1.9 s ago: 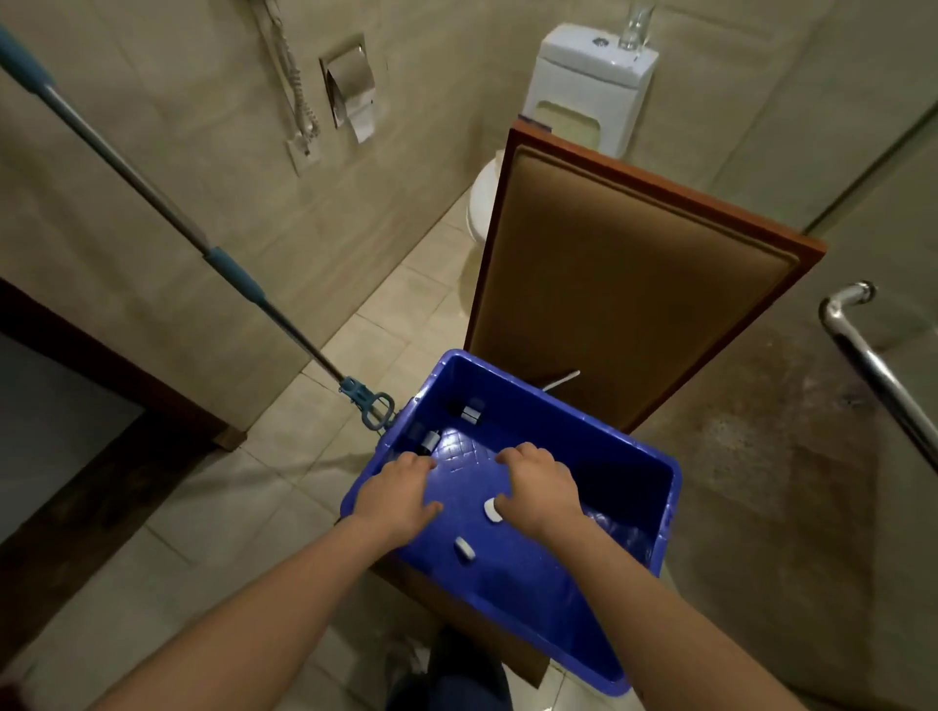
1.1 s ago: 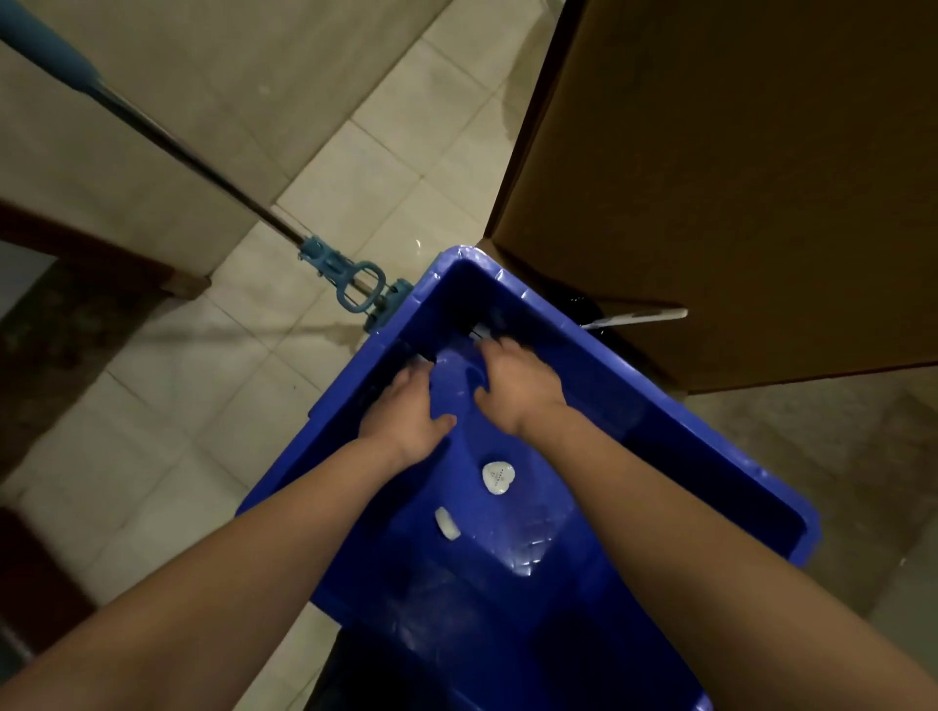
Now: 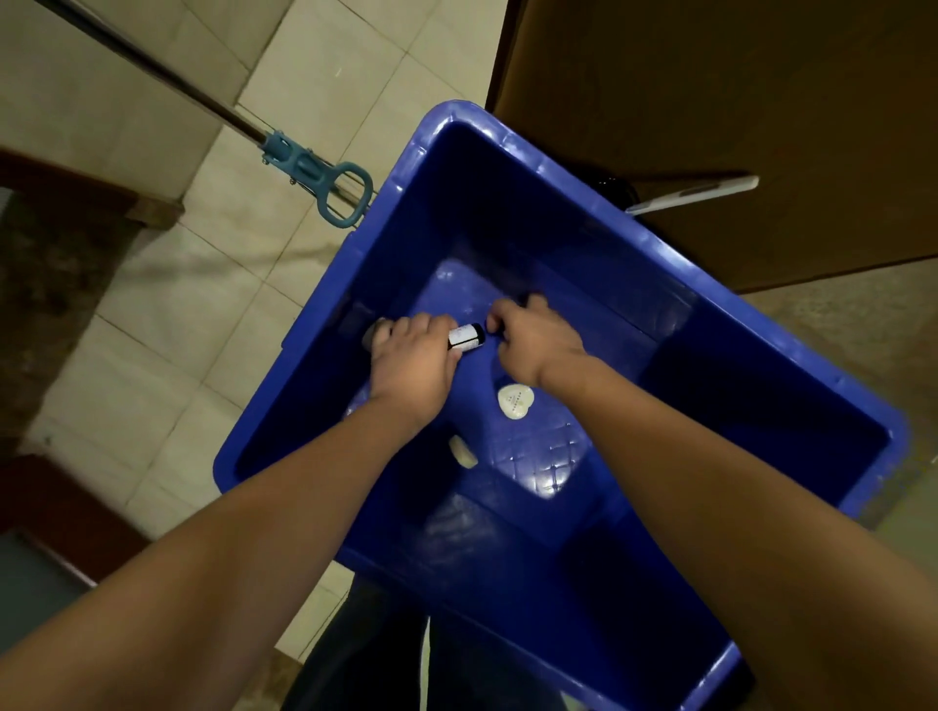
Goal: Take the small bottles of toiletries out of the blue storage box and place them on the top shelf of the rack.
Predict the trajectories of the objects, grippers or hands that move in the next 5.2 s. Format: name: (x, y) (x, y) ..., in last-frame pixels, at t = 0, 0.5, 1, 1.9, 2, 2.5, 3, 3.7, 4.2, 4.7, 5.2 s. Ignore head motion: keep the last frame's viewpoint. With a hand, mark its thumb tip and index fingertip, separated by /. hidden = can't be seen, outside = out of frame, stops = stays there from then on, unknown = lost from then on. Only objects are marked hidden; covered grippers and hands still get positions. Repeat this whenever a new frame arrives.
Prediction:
small dark toiletry bottle with white label: (465, 336) (483, 397) (541, 468) hidden hidden hidden hidden hidden hidden hidden hidden
small dark toiletry bottle with white label: hidden (529, 392) (596, 584) hidden hidden hidden hidden hidden hidden hidden hidden
left hand: (455, 342)/(450, 320) (490, 386)/(467, 390) (561, 477)/(550, 455) unknown
right hand: (512, 337)/(495, 327) (528, 400)/(533, 355) (597, 523)/(563, 525) unknown

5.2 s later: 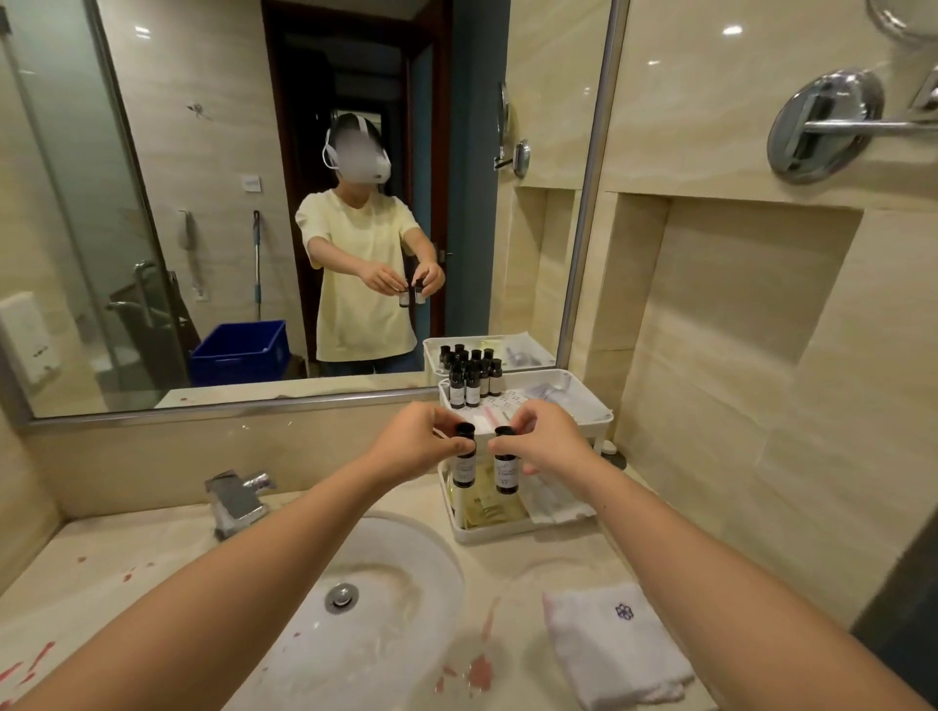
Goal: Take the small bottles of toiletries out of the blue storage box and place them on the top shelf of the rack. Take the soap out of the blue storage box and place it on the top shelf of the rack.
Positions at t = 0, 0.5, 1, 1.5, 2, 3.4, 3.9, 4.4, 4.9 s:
small dark toiletry bottle with white label: (463, 456) (501, 372) (499, 360) (496, 363) (496, 363) (479, 380) hidden hidden hidden
small dark toiletry bottle with white label: (506, 462) (531, 374) (517, 356) (510, 359) (509, 357) (492, 378) hidden hidden hidden
left hand: (474, 446)/(473, 435) (502, 379)/(497, 366) (496, 370)/(490, 358) (494, 372)/(487, 358) (489, 371)/(482, 350) (221, 539)/(199, 513) outside outside unknown
right hand: (486, 443)/(510, 431) (509, 378)/(527, 371) (502, 368)/(513, 360) (494, 375)/(503, 364) (494, 373)/(506, 361) (261, 522)/(244, 502) outside outside unknown

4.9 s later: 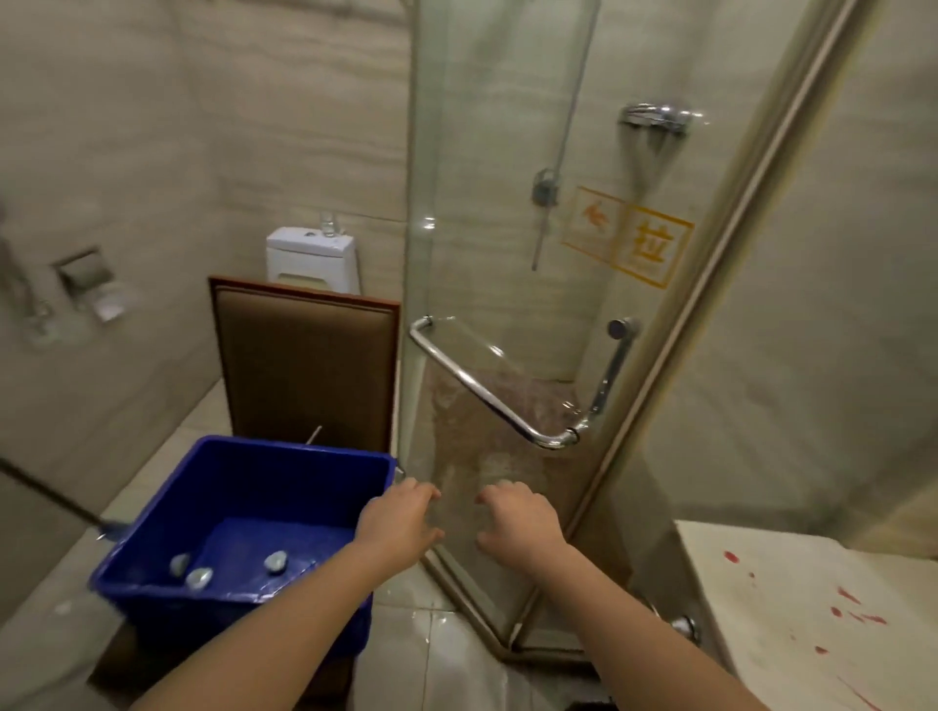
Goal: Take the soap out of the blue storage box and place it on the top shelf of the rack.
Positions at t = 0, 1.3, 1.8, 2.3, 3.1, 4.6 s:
small round white soap: (276, 561) (276, 561) (276, 561) (276, 561) (270, 563) (379, 490)
small round white soap: (199, 578) (199, 578) (199, 578) (199, 578) (218, 582) (349, 480)
left hand: (448, 525)/(443, 484) (273, 521)/(247, 504) (232, 534)/(215, 523) (218, 562)/(210, 550) (213, 586)/(211, 579) (349, 490)/(365, 475)
right hand: (480, 527)/(479, 495) (310, 492)/(298, 477) (287, 510)/(285, 503) (276, 540)/(276, 531) (275, 558)/(277, 556) (370, 495)/(381, 483)

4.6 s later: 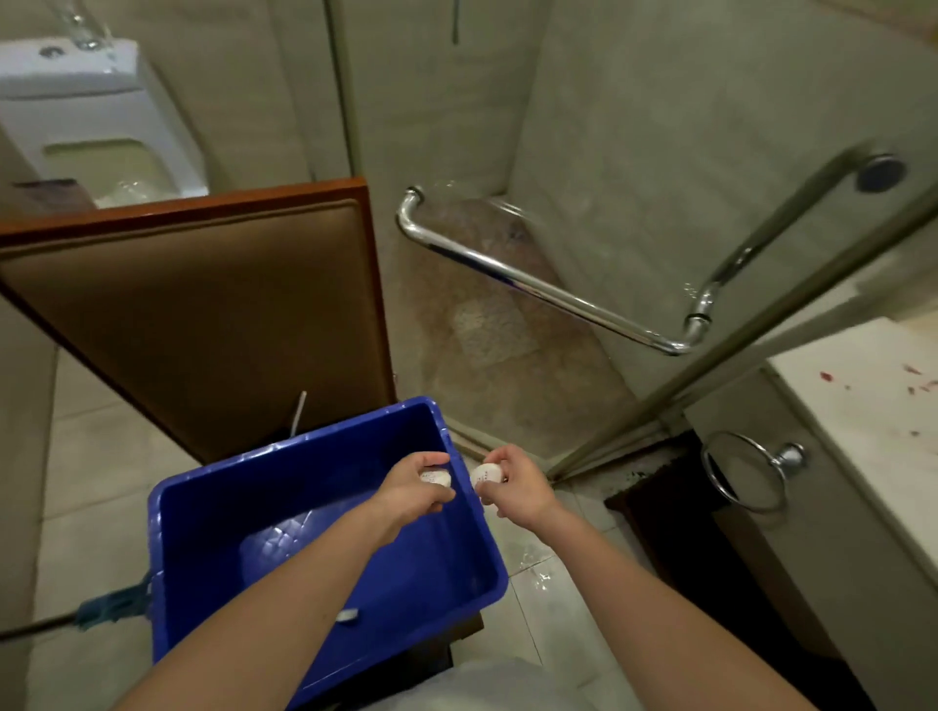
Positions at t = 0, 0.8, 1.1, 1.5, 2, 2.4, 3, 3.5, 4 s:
small round white soap: (487, 476) (861, 634) outside outside outside outside outside outside outside
small round white soap: (435, 478) (741, 574) outside outside outside outside outside outside outside
left hand: (452, 495)/(449, 460) (758, 549)/(741, 574) (937, 653)/(913, 594) outside outside outside outside outside outside
right hand: (479, 489)/(484, 467) (832, 622)/(822, 570) outside outside outside outside outside outside outside

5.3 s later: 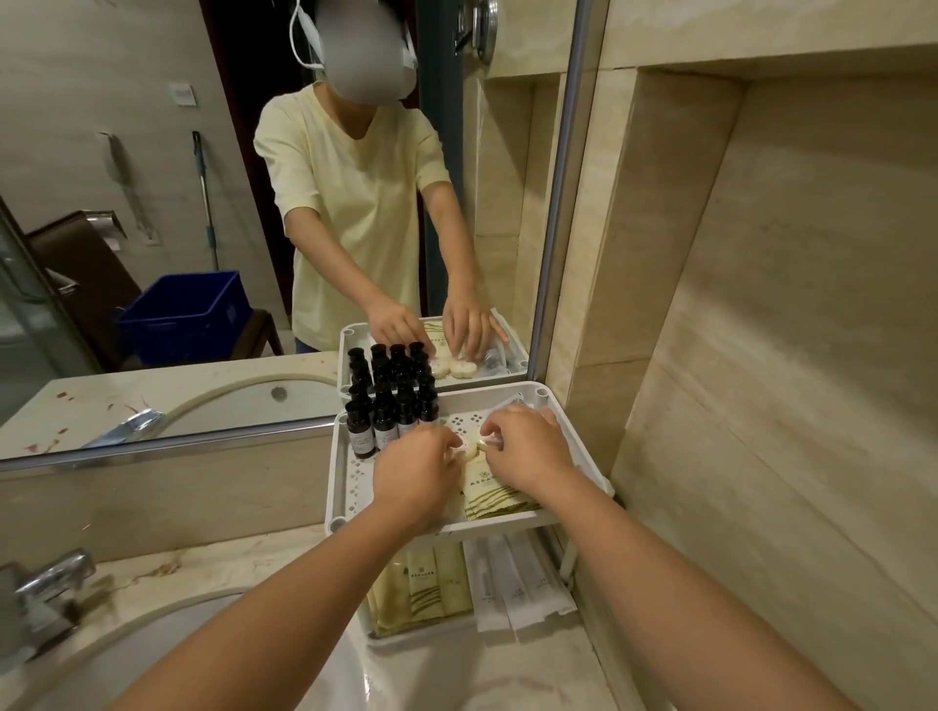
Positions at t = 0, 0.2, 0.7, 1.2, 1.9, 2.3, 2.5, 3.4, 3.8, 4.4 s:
small round white soap: (488, 440) (479, 446) (455, 491) (420, 558) hidden hidden hidden hidden hidden hidden
small round white soap: (453, 453) (435, 463) (415, 503) (386, 561) hidden hidden hidden hidden hidden hidden
left hand: (461, 443)/(458, 434) (443, 454)/(448, 429) (284, 530)/(283, 500) outside unknown
right hand: (489, 438)/(480, 430) (480, 446)/(468, 428) (331, 527)/(323, 485) outside unknown

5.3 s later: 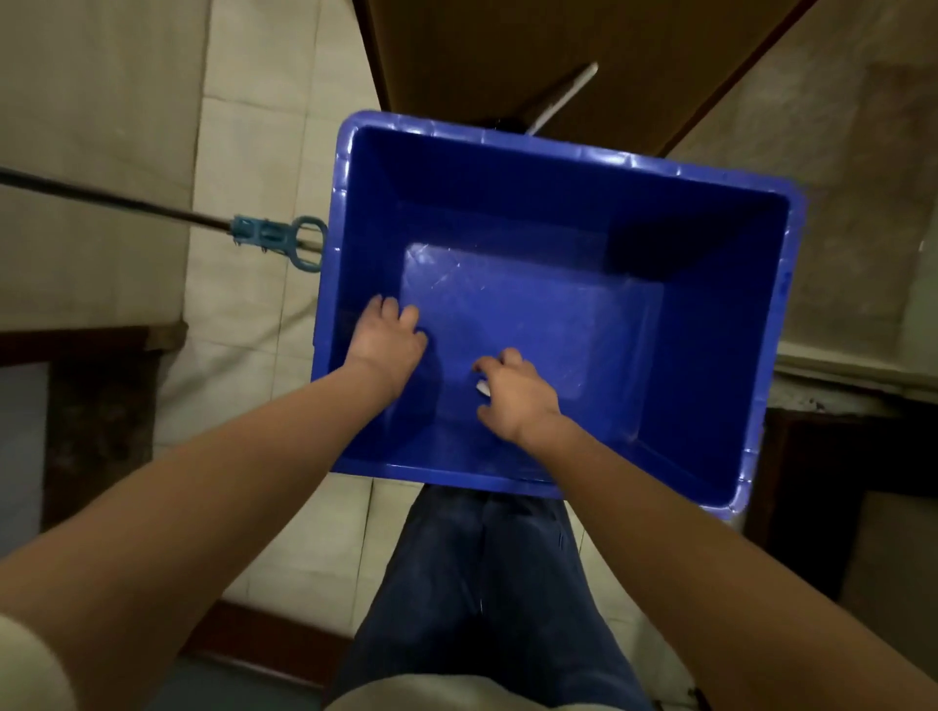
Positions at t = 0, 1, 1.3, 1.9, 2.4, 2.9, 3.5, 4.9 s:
small round white soap: (484, 387) (494, 379) (532, 348) (634, 367) (801, 446) outside outside outside
small round white soap: hidden hidden (474, 346) (584, 360) (791, 454) outside outside hidden
left hand: (393, 365)/(409, 329) (433, 349)/(424, 345) (489, 353)/(476, 342) (595, 372)/(595, 353) (777, 500)/(801, 422) outside outside unknown
right hand: (486, 402)/(479, 365) (496, 375)/(486, 360) (536, 353)/(525, 331) (647, 386)/(640, 350) (901, 530)/(914, 492) outside outside unknown

